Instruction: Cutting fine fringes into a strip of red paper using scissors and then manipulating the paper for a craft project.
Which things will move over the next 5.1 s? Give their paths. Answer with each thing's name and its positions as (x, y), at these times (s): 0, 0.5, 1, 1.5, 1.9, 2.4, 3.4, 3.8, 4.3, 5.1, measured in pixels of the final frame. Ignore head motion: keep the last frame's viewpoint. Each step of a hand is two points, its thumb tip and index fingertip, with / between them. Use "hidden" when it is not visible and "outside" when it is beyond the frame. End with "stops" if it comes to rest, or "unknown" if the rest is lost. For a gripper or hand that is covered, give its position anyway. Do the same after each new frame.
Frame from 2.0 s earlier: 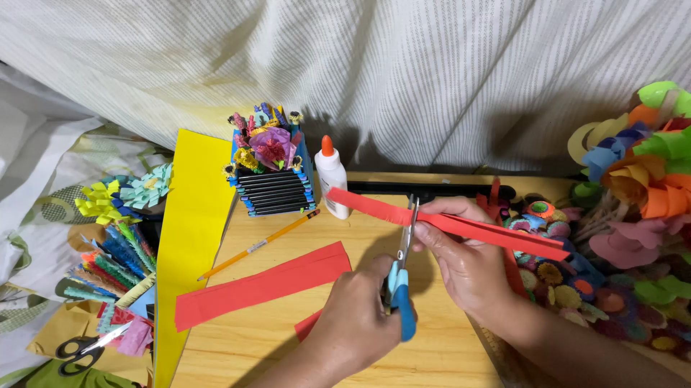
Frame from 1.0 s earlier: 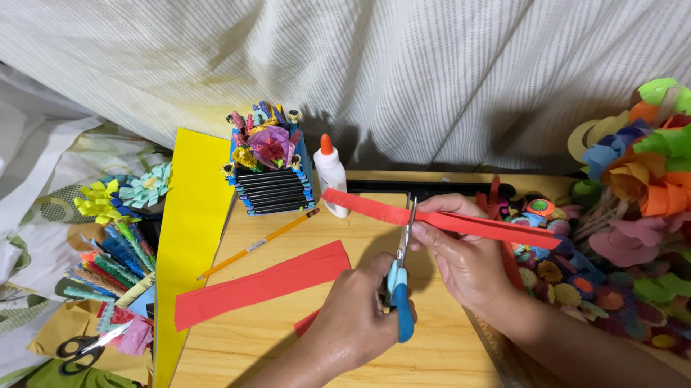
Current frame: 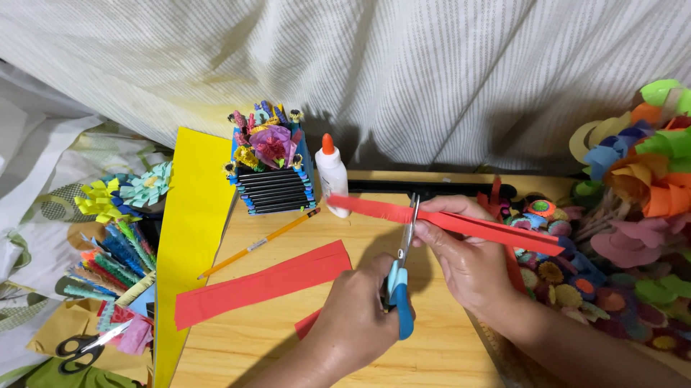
left hand: (397, 302)/(397, 297) (393, 304)/(390, 298) (397, 310)/(389, 299) (397, 310)/(401, 291) (401, 309)/(400, 293) (397, 306)/(392, 299) (400, 312)/(401, 291) (403, 312)/(395, 296) (404, 314)/(401, 294) (394, 306)/(391, 296)

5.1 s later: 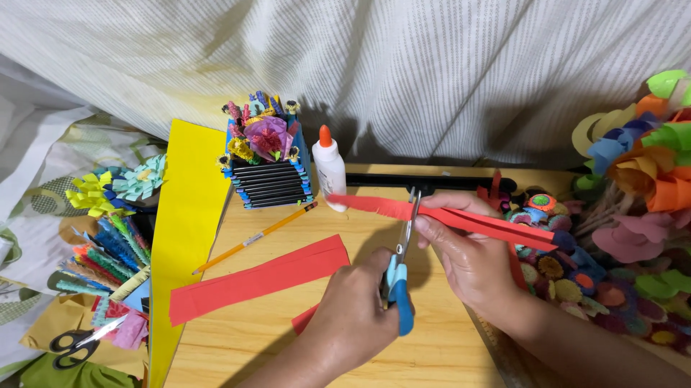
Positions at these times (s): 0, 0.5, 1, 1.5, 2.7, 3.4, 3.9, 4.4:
left hand: (392, 301)/(389, 292) (403, 308)/(403, 289) (404, 308)/(402, 290) (398, 304)/(396, 293) (400, 308)/(399, 293) (396, 307)/(392, 293) (399, 306)/(395, 290) (400, 307)/(397, 292)

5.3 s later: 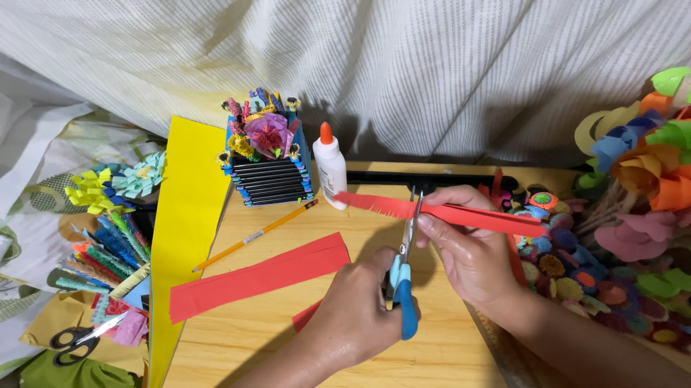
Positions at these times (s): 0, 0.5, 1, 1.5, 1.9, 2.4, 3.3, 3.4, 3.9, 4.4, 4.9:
left hand: (405, 307)/(396, 291) (407, 306)/(399, 290) (404, 304)/(403, 291) (400, 302)/(397, 291) (407, 304)/(404, 288) (399, 298)/(396, 291) (404, 305)/(402, 290) (402, 306)/(401, 290) (408, 303)/(410, 282) stops

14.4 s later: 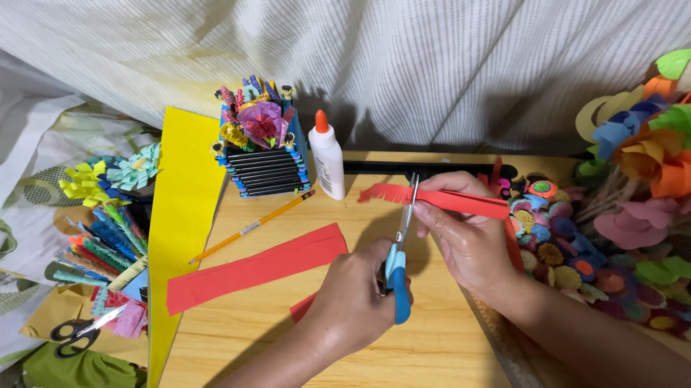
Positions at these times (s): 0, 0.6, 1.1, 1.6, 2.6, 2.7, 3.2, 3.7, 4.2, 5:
blue-handled scissors: (397, 244) (398, 246) (397, 245) (397, 247) (398, 246) (396, 244) (397, 246) (387, 284) (393, 305) (393, 305)
folded red paper strip with fringe: (397, 193) (397, 195) (395, 197) (394, 199) (395, 197) (394, 195) (392, 196) (431, 173) (399, 210) (378, 229)
left hand: (401, 289)/(399, 282) (401, 297)/(401, 280) (403, 295)/(398, 282) (404, 295)/(404, 278) (406, 292)/(405, 279) (396, 286)/(393, 283) (407, 293)/(407, 280) (347, 302)/(356, 284) (374, 253)/(357, 271) (375, 228)/(374, 232)
right hand: (418, 207)/(425, 190) (418, 208)/(425, 192) (416, 211)/(423, 194) (415, 213)/(422, 195) (416, 211)/(422, 194) (415, 210)/(424, 193) (414, 212)/(421, 195) (449, 175)/(447, 161) (418, 207)/(405, 193) (388, 239)/(381, 234)

